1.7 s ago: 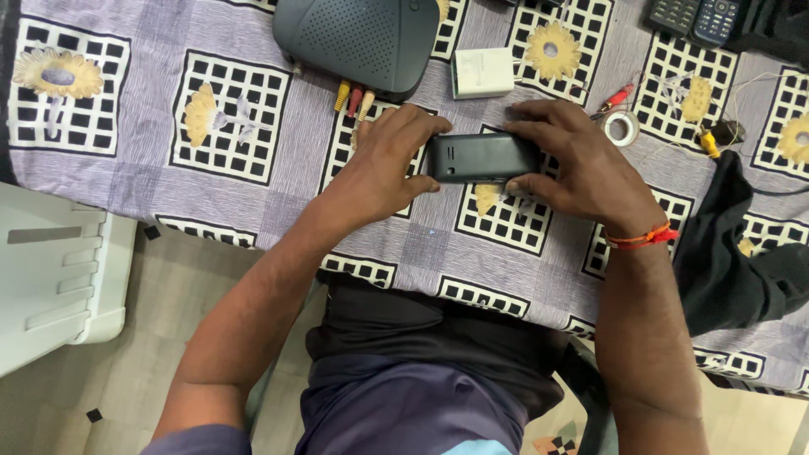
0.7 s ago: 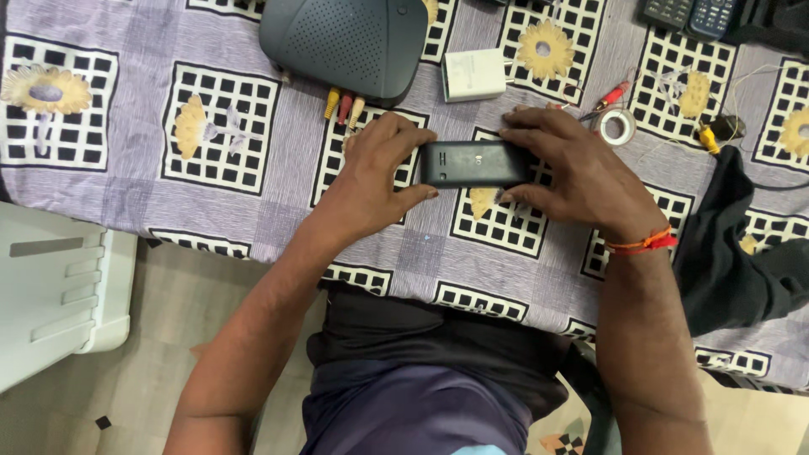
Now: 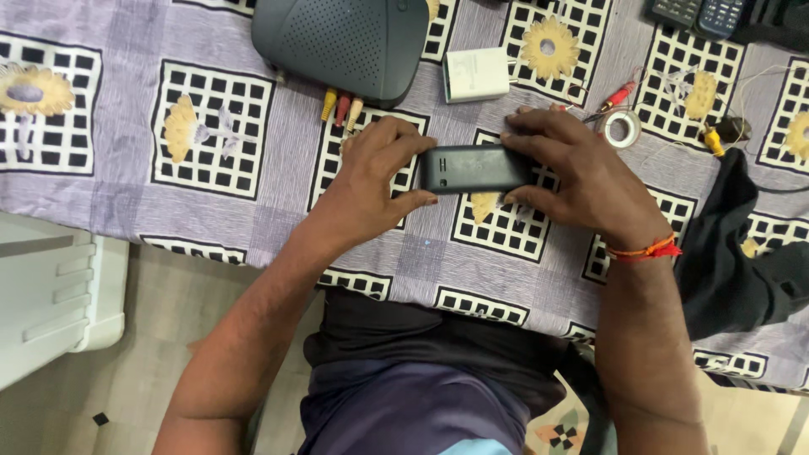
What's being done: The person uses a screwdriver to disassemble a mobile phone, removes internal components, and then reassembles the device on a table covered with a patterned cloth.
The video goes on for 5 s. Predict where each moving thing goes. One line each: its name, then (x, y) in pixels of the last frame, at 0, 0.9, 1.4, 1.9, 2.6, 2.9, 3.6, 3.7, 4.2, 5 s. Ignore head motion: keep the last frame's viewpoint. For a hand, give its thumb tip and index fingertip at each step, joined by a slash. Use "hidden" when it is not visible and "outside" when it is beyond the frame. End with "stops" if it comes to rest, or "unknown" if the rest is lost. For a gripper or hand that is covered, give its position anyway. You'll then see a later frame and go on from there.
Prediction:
dark phone back cover: (477, 168) (472, 168) (470, 166) (463, 175) (469, 174) (473, 163) (467, 168) (465, 164) (456, 155) (481, 159)
left hand: (434, 207)/(433, 147) (432, 206)/(429, 148) (430, 196)/(435, 140) (431, 192)/(444, 138) (439, 187)/(447, 171) (437, 178)/(444, 162) (424, 148)/(442, 137) (420, 139)/(442, 137) (405, 124)/(432, 111) (442, 164)/(455, 145)
right hand: (513, 199)/(506, 136) (511, 195)/(500, 133) (466, 197)/(467, 134) (471, 196)/(479, 167) (471, 201)/(481, 167) (489, 175)/(478, 148) (492, 168)/(480, 144) (505, 167)/(486, 132) (501, 157)/(480, 115) (484, 185)/(480, 144)

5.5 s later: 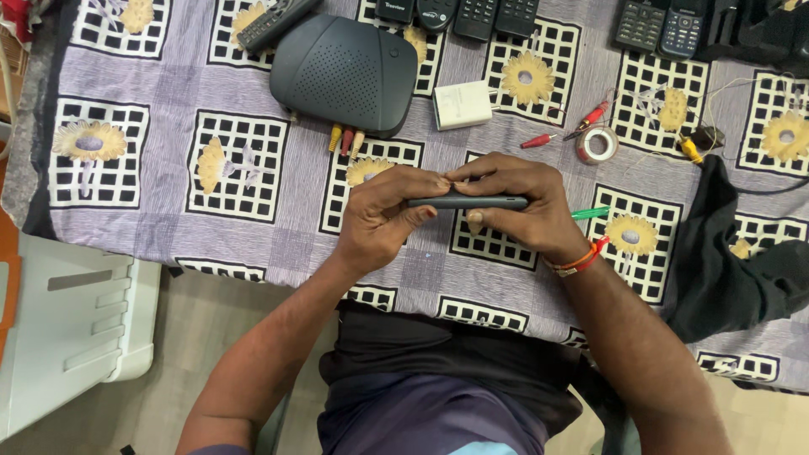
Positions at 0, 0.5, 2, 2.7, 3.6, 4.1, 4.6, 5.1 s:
dark phone back cover: (468, 202) (463, 191) (438, 179) (467, 144) (433, 91) (395, 28) stops
keypad phone with open back: (276, 19) (276, 19) (276, 19) outside (294, 30) (309, 39) stops
left hand: (435, 212)/(443, 193) (425, 208)/(438, 190) (415, 201)/(380, 146) (284, 5)/outside (339, 48)/(276, 4) (318, 45)/(294, 10) (342, 64)/(299, 18) (376, 98)/(306, 30)
right hand: (471, 216)/(462, 191) (486, 202)/(473, 187) (469, 214)/(462, 157) (465, 202)/(474, 102) (422, 149)/(458, 48) (378, 77)/outside (385, 119)/(400, 9) (381, 155)/(381, 94)

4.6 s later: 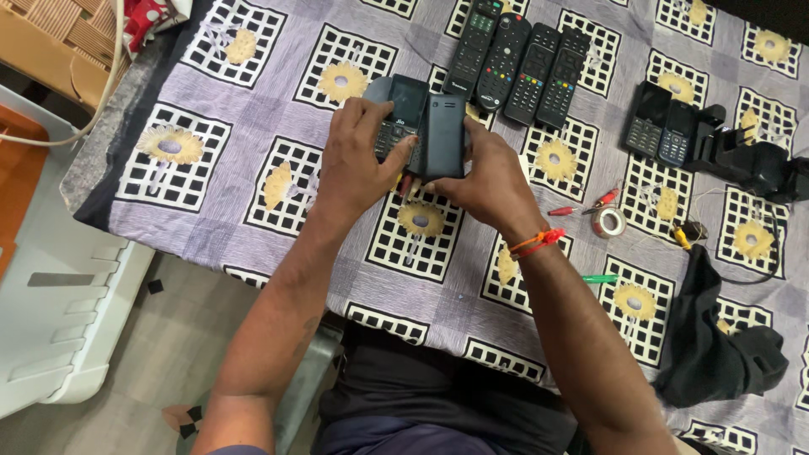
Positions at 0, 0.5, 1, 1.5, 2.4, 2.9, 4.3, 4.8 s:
keypad phone with open back: (401, 120) (398, 120) (412, 123) (389, 120) (387, 99) (396, 109) (403, 100) (403, 100)
left hand: (411, 143)/(388, 107) (431, 171)/(390, 116) (428, 193)/(407, 122) (398, 174)/(383, 126) (385, 151)/(359, 95) (391, 159)/(370, 112) (391, 144)/(383, 103) (661, 152)/(657, 139)
right hand: (433, 189)/(459, 119) (454, 202)/(459, 162) outside (653, 385)/(632, 383) (404, 67)/(394, 41) (402, 78)/(395, 54) (601, 170)/(608, 146) (700, 209)/(702, 200)

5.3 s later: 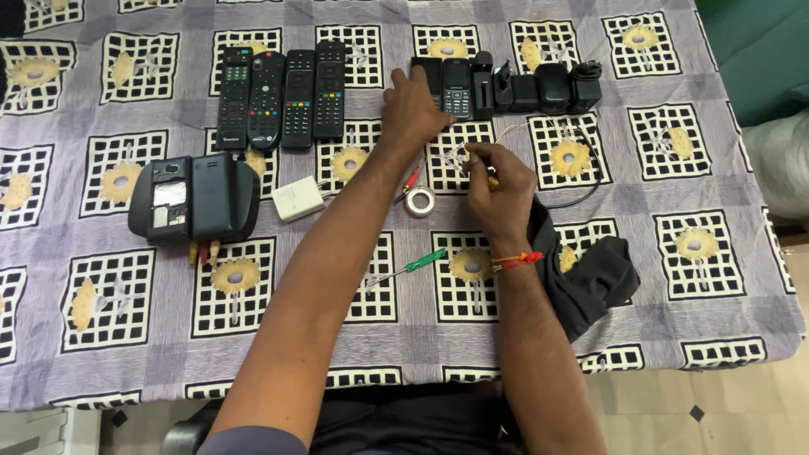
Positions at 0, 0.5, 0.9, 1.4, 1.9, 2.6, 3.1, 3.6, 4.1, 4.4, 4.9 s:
black keypad phone with grey keys: (427, 83) (397, 142) (374, 169) stops
black remote with green buttons: (234, 97) (234, 97) (234, 97) (234, 97) (217, 66) (66, 93) (11, 245) (28, 265) (38, 301) stops
rounded black remote with red power button: (265, 101) (265, 101) (265, 101) (265, 101) (255, 78) (107, 95) (60, 234) (76, 256) (83, 289) stops
slim black remote with grey buttons: (298, 100) (298, 100) (298, 100) (300, 87) (299, 103) (299, 103) (299, 103) (299, 103) (315, 119) (319, 124) (345, 153)
slim black remote with dark buttons: (329, 90) (329, 90) (329, 90) (330, 78) (325, 86) (325, 86) (325, 86) (325, 86) (334, 105) (342, 111) (363, 141)
left hand: (451, 122)/(418, 79) (387, 156)/(373, 135) (303, 144)/(306, 106) (321, 141)/(324, 115) (282, 107)/(222, 56) (129, 137)/(70, 82) (97, 267)/(29, 227) (121, 282)/(50, 245) (358, 116)/(317, 77) (367, 120)/(321, 86) (372, 152)/(337, 100)
right hand: (478, 154)/(471, 145) (472, 154)/(464, 144) (464, 154)/(457, 144) (460, 154)/(454, 144) (457, 153)/(451, 144) (450, 160)/(447, 158) (461, 175)/(454, 169) (459, 176)/(455, 169) (438, 192)/(429, 183) (436, 196)/(430, 189) (425, 210)/(417, 200)

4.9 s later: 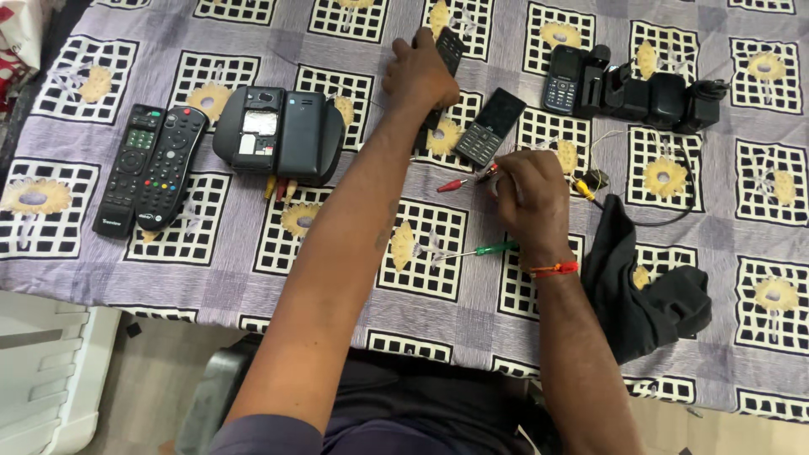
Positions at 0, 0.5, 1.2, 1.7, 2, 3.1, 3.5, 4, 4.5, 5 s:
slim black remote with grey buttons: (415, 91) (392, 206) (341, 241) (355, 252) (350, 261) (353, 264) (360, 261) (351, 262) (343, 258) (337, 263)
slim black remote with dark buttons: (439, 82) (415, 200) (385, 234) (393, 260) (389, 265) (414, 271) (396, 274) (365, 263) (360, 262) (361, 272)
left hand: (447, 97)/(423, 29) (419, 234)/(406, 140) (369, 267)/(333, 187) (357, 274)/(337, 215) (353, 280)/(326, 222) (353, 294)/(320, 251) (351, 288)/(332, 243) (343, 288)/(322, 235) (345, 294)/(327, 237) (356, 294)/(338, 250)
right hand: (505, 174)/(501, 161) (455, 206)/(444, 192) (389, 235)/(396, 230) (393, 255)/(412, 241) (382, 265)/(405, 241) (405, 274)/(427, 244) (382, 276)/(410, 238) (341, 279)/(363, 226) (353, 275)/(361, 235) (483, 230)/(492, 213)

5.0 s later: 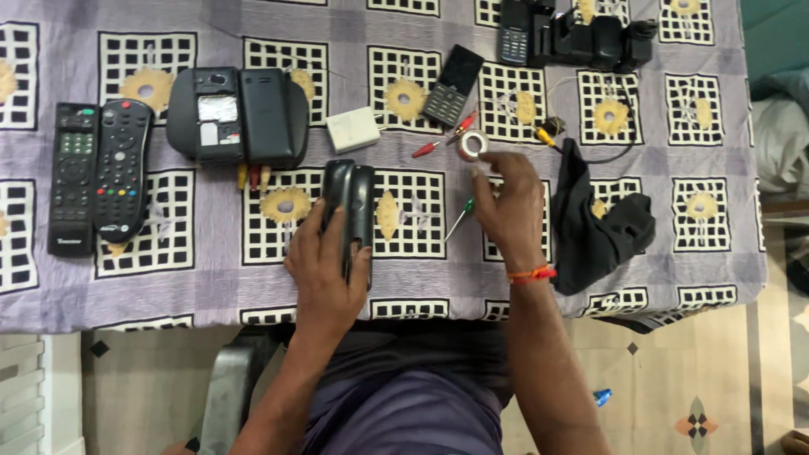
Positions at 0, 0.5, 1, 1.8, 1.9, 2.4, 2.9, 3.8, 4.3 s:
dark blue keypad phone: (513, 33) (513, 33) (513, 33) (513, 33) (513, 33) (513, 33) (513, 33) (513, 33) (520, 91)
small tape roll: (473, 145) (486, 150) (407, 230) (196, 133) (211, 122) (222, 115) (216, 106) stops
left hand: (364, 250)/(339, 211) (356, 250)/(343, 223) (416, 251)/(404, 208) (223, 147)/(182, 110) (232, 140)/(197, 100) (237, 139)/(210, 93) (365, 229)/(361, 208) (369, 230)/(375, 218) (360, 222)/(362, 218)
right hand: (475, 172)/(481, 154) (477, 155)/(493, 134) (417, 229)/(409, 187) (426, 217)/(426, 208) (424, 219)/(424, 211) (422, 213)/(419, 205) (433, 208)/(432, 203) (507, 65)/(529, 23) (502, 113)/(517, 103)

